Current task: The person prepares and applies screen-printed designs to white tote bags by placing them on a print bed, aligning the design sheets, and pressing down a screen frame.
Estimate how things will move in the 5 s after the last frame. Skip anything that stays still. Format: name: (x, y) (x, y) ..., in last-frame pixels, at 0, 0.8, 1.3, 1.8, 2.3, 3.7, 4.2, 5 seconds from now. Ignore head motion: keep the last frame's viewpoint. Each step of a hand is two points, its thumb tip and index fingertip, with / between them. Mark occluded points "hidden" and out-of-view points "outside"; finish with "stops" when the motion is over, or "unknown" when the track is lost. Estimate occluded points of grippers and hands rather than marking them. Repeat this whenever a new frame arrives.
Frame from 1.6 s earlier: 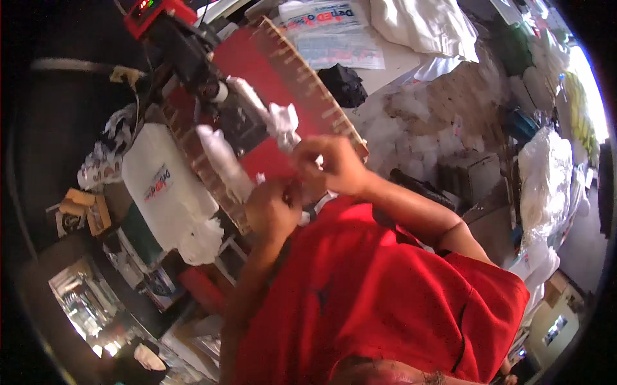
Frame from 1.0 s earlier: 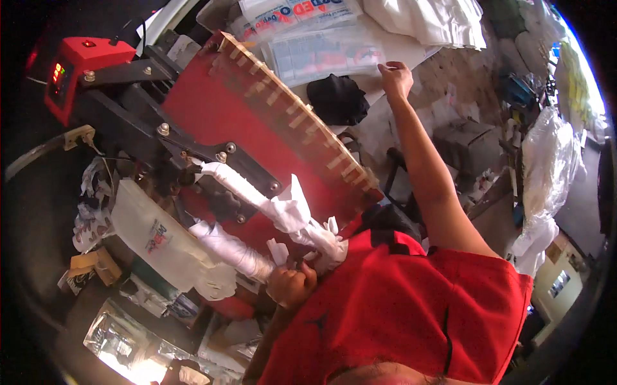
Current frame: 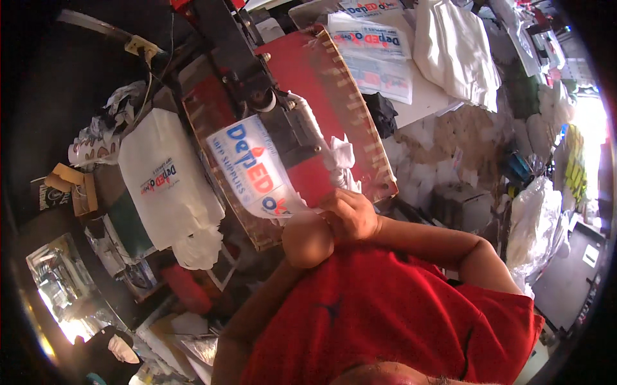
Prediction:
translucent printed design transfer sheet: (253, 171) (404, 269) (470, 295) (451, 265) (440, 278) (383, 301) (370, 300) (204, 359)
red heat press platen with cloth-wrapped handle: (289, 140) (304, 164) stops
left hand: (327, 224)/(323, 234) (360, 246)/(358, 210) (444, 283)/(447, 265) (381, 251)/(379, 243) (359, 277)/(357, 269) (258, 299)/(254, 278) (228, 301)/(229, 283) outside/(160, 364)
right hand: (328, 217)/(325, 207) (375, 241)/(369, 219) (481, 229)/(467, 209) (469, 228)/(463, 214) (449, 227)/(441, 219) (418, 255)/(402, 235) (413, 264)/(395, 244) (368, 323)/(336, 324)

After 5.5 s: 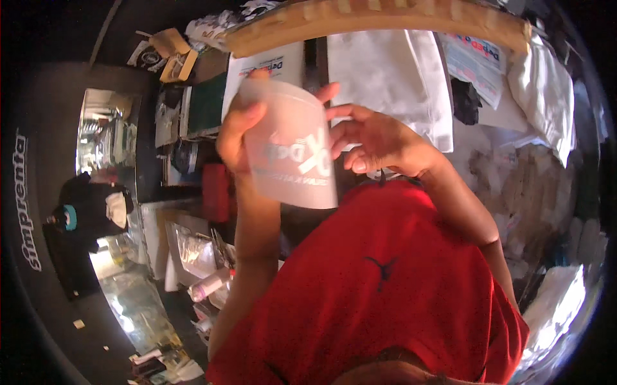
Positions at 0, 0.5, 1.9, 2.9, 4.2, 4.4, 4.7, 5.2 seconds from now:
translucent printed design transfer sheet: (289, 142) (334, 136) (445, 126) (436, 134) (437, 131) (436, 130) (434, 128) (423, 116)
left hand: (234, 107)/(257, 70) (331, 113)/(303, 100) (409, 140)/(407, 124) (387, 126)/(389, 128) (389, 106)/(386, 123) (387, 102)/(384, 121) (382, 98)/(380, 116) (342, 80)/(344, 95)
right hand: (355, 174)/(323, 114) (367, 151)/(361, 135) (497, 124)/(486, 112) (487, 126)/(478, 108) (482, 120)/(472, 106) (480, 119)/(472, 107) (479, 118)/(473, 106) (482, 123)/(473, 107)

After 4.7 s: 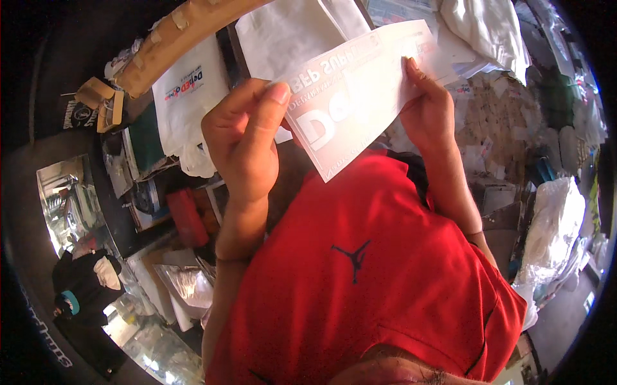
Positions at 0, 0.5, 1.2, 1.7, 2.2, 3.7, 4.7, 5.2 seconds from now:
translucent printed design transfer sheet: (362, 91) (345, 83) (321, 38) (314, 26) (311, 27) (308, 41) (311, 48) (309, 49)
left hand: (278, 85)/(286, 105) (238, 80)/(246, 94) (297, 86)/(290, 98) (307, 96)/(284, 75) (286, 89)/(262, 73) (335, 80)/(313, 57) stops
right hand: (415, 62)/(404, 51) (420, 66)/(405, 53) (292, 114)/(295, 96) (336, 30)/(337, 28) (341, 27)/(343, 29) (343, 35)/(348, 25) (344, 66)/(348, 44) (343, 66)/(345, 44)

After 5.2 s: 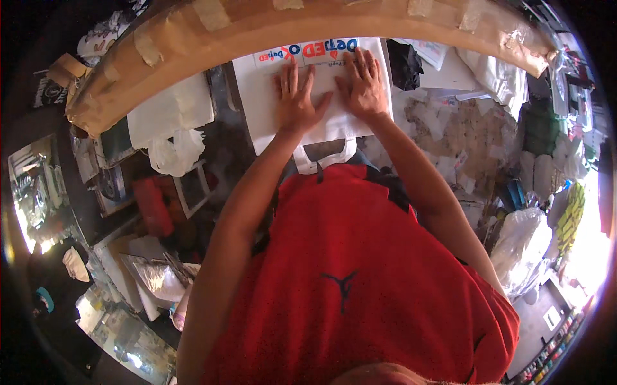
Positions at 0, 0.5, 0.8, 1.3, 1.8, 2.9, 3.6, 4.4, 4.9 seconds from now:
red heat press platen with cloth-wrapped handle: (308, 17) (308, 17) (308, 17) (308, 17) (308, 17) (308, 17) (308, 17) (308, 17) outside
left hand: (330, 94)/(313, 66) (329, 95)/(314, 67) (328, 93)/(312, 65) (328, 93)/(300, 62) (319, 82)/(293, 61) (340, 57)/(342, 37) (336, 53)/(331, 33) (346, 51)/(333, 35) (334, 57)/(327, 39)
right hand: (341, 78)/(348, 54) (365, 54)/(361, 38) (362, 50)/(355, 37) (356, 51)/(352, 37) (351, 56)/(350, 37) (350, 56)/(346, 34) (347, 53)/(345, 35) (504, 242)/(492, 209) unknown

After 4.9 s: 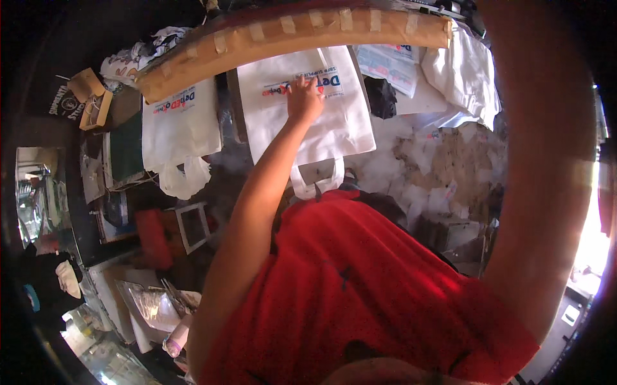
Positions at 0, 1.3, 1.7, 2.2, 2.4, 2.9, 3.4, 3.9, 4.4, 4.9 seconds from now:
red heat press platen with cloth-wrapped handle: (294, 27) (304, 91) (308, 87) (308, 87) (308, 87) (308, 87) (308, 87) (308, 87) (305, 88) (299, 85)
black cloth: (381, 97) (381, 97) (381, 97) (377, 114) (397, 152) (411, 151) (404, 116) (384, 133) (359, 135) (293, 130)
left hand: (321, 94)/(315, 79) (328, 143)/(322, 108) (321, 136)/(308, 108) (311, 132)/(307, 114) (315, 131)/(312, 119) (369, 143)/(377, 129) (386, 99)/(390, 97) (376, 122)/(377, 106) (339, 120)/(348, 96) (289, 79)/(272, 58)
right hand: outside (305, 143)/(305, 133) (390, 75)/(396, 69) (372, 127)/(375, 112) (395, 155)/(401, 149) (407, 159)/(416, 151) (386, 131)/(401, 112) (372, 154)/(374, 118) (334, 149)/(364, 92) (283, 148)/(282, 130)

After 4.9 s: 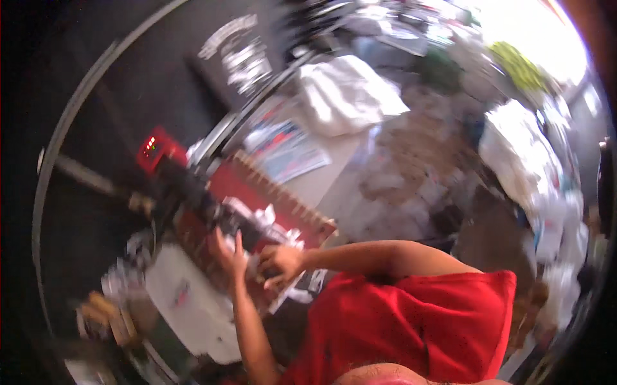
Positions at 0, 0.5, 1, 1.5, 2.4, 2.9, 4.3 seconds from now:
red heat press platen with cloth-wrapped handle: (253, 226) (249, 232) (247, 230) (249, 229) (252, 229) (241, 246) (230, 254)
black cloth: (267, 269) (273, 268) (269, 270) (270, 271) (270, 273) (261, 283) (330, 300)
left hand: (239, 235)/(216, 228) (242, 227)/(227, 232) (232, 219)/(214, 229) (227, 214)/(222, 225) (229, 212)/(228, 217) (222, 218)/(224, 228) (319, 277)/(303, 261)
right hand: (270, 286)/(261, 275) (278, 275)/(266, 262) (274, 275)/(260, 258) (275, 279)/(264, 260) (273, 279)/(262, 254) (270, 285)/(255, 263) (331, 298)/(321, 299)

